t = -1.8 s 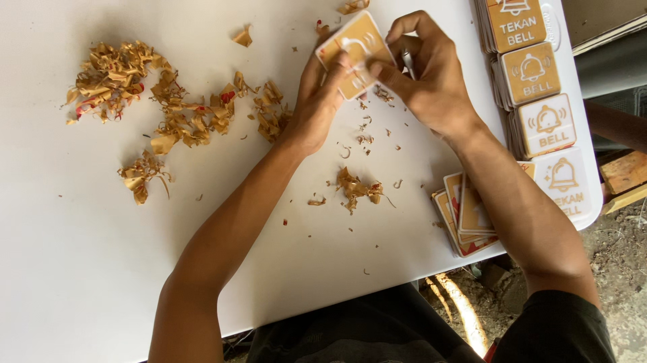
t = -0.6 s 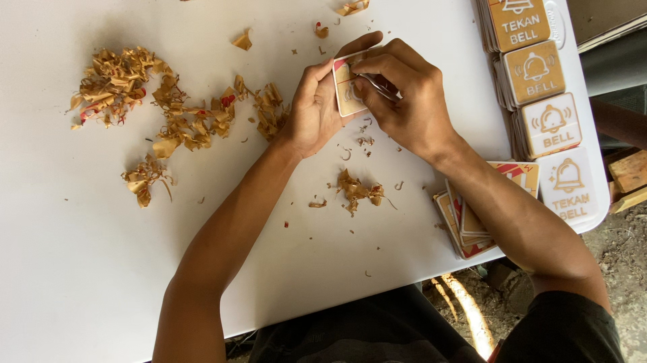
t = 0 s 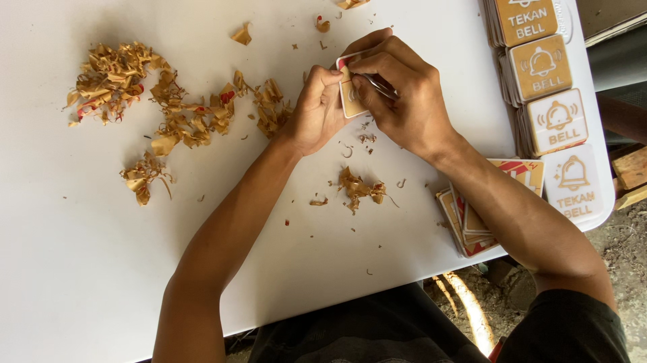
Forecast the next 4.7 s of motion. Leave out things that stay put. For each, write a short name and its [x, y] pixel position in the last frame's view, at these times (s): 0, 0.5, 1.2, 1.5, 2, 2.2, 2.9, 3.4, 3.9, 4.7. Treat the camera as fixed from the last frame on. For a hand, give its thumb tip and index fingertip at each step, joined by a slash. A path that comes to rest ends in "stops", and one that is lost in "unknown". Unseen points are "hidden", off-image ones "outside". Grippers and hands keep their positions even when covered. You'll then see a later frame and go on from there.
gold BELL sign with red corner: [352, 87] [352, 89] [363, 102] [367, 118] [366, 94] [363, 90] [383, 77] [362, 64] [277, 81] [302, 52]
silver craft knife: [380, 87] [380, 90] [391, 71] [397, 81] [435, 36] [452, 32] [441, 79] [422, 61] [335, 84] [384, 77]
left hand: [340, 70]/[384, 38] [341, 72]/[386, 39] [351, 80]/[377, 90] [362, 92]/[387, 121] [347, 73]/[400, 61] [351, 71]/[396, 51] [350, 69]/[373, 14] [141, 32]/outside [41, 48]/outside [17, 56]/outside
right hand: [356, 72]/[346, 72] [354, 71]/[346, 76] [361, 66]/[361, 64] [378, 80]/[376, 72] [412, 51]/[405, 9] [417, 31]/[421, 35] [395, 93]/[411, 24] [385, 60]/[374, 25] [296, 78]/[283, 35] [330, 48]/outside

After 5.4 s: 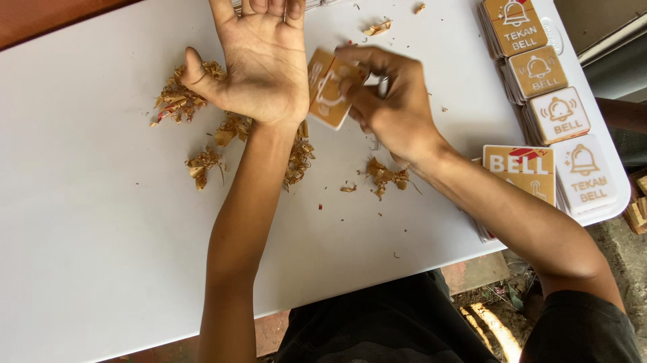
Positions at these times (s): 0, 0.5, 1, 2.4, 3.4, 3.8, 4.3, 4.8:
gold BELL sign with red corner: [332, 88] [373, 88] [469, 51] [566, 66] [540, 70] [550, 65] [636, 33] [443, 116]
silver craft knife: [383, 86] [430, 76] [582, 49] hidden [642, 119] outside outside [483, 120]
left hand: [187, 52]/outside [235, 8]/outside [463, 60]/[484, 40] [408, 254]/[424, 243] [406, 259]/[425, 245] [410, 258]/[425, 245] [409, 261]/[425, 247] [436, 107]/[440, 70]
right hand: [341, 81]/[334, 59] [388, 75]/[370, 54] [524, 47]/[552, 36] [557, 103]/[592, 82] [511, 85]/[572, 81] [530, 77]/[574, 78] [617, 30]/[636, 34] [425, 161]/[468, 82]

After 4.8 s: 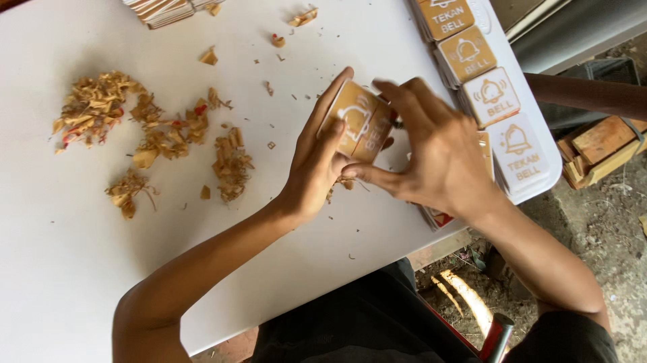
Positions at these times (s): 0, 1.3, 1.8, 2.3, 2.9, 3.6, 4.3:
gold BELL sign with red corner: [357, 123] [312, 142] [317, 146] [321, 149] [322, 137] [329, 146] [432, 137]
silver craft knife: [398, 124] [367, 155] hidden hidden hidden hidden hidden
left hand: [341, 121]/[351, 69] [254, 103]/[355, 85] [261, 109]/[364, 94] [266, 111]/[366, 101] [289, 103]/[357, 81] [277, 111]/[367, 91] [431, 167]/[412, 90]
right hand: [345, 175]/[379, 82] [337, 159]/[327, 152] [334, 162]/[328, 157] [336, 165]/[328, 160] [377, 167]/[380, 156] [348, 192]/[331, 165] [427, 177]/[445, 133]

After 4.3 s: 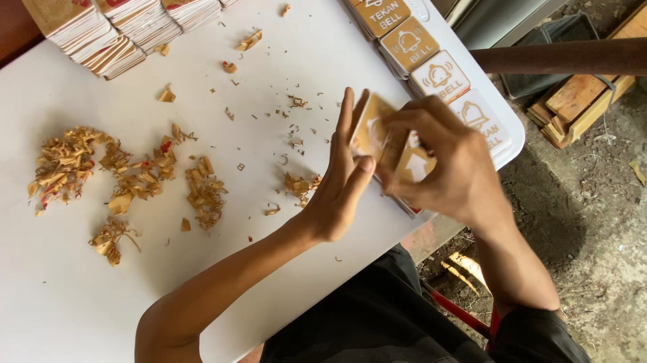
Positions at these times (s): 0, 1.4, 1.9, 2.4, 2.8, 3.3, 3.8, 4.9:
gold BELL sign with red corner: [376, 131] [394, 53] stops
silver craft knife: hidden outside outside outside outside [302, 254] [314, 176] [270, 175]
brown paper-covered TEKAN BELL sign: hidden hidden outside outside outside [257, 294] [251, 238] [230, 171]
right hand: [381, 169]/[387, 125] [446, 1]/[439, 16] [335, 3]/outside outside outside [273, 251]/[245, 281] [327, 191]/[276, 167] [281, 176]/[252, 173]

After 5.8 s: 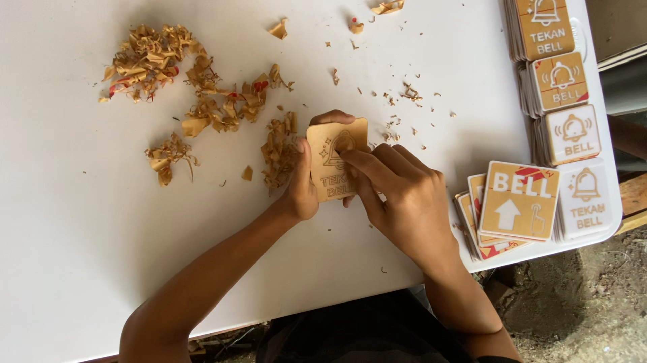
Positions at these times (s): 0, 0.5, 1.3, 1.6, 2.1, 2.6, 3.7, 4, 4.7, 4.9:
silver craft knife: hidden hidden hidden [345, 154] [380, 144] [416, 134] hidden hidden hidden hidden
brown paper-covered TEKAN BELL sign: [338, 158] [340, 157] [334, 155] [335, 156] [336, 151] [342, 154] [339, 144] [335, 141] stops
left hand: [296, 142]/[351, 120] [299, 138]/[354, 122] [296, 138]/[347, 121] [299, 136]/[349, 118] [293, 132]/[338, 107] [308, 134]/[351, 116] [310, 132]/[338, 107] [309, 133]/[332, 109] stops
right hand: [362, 167]/[345, 159] [367, 166]/[350, 161] [359, 160]/[345, 160] [359, 160]/[344, 146] [416, 142]/[397, 121] [421, 142]/[410, 106] [361, 170]/[347, 162] [359, 172]/[343, 160] [355, 166]/[342, 161] [354, 169]/[337, 150]

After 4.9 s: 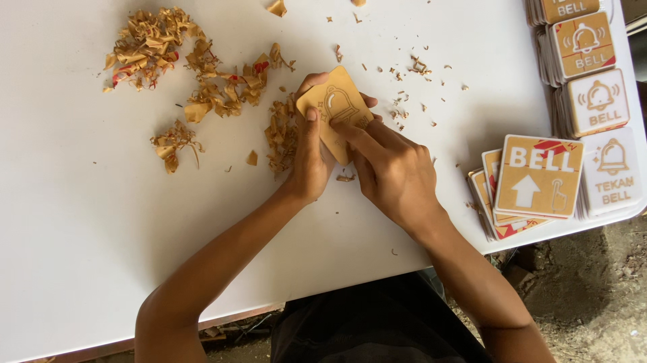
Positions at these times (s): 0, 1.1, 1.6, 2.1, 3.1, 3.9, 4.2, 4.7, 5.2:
silver craft knife: hidden [375, 149] [396, 146] [437, 134] [382, 151] [465, 136] [406, 143] [422, 148] [421, 175]
brown paper-covered TEKAN BELL sign: [336, 113] [348, 125] [354, 132] [359, 130] [362, 129] [361, 130] [367, 138] [369, 137] [358, 130]
left hand: [309, 108]/[333, 81] [325, 126]/[346, 91] [327, 122]/[354, 90] [334, 116]/[361, 88] [334, 118]/[370, 91] [334, 113]/[371, 95] [342, 124]/[381, 102] [341, 123]/[382, 107] [330, 108]/[367, 92]
right hand: [358, 144]/[340, 125] [365, 152]/[353, 130] [381, 144]/[370, 133] [422, 127]/[407, 113] [373, 149]/[363, 132] [454, 128]/[443, 116] [391, 143]/[387, 109] [403, 139]/[392, 132] [405, 170]/[394, 161]

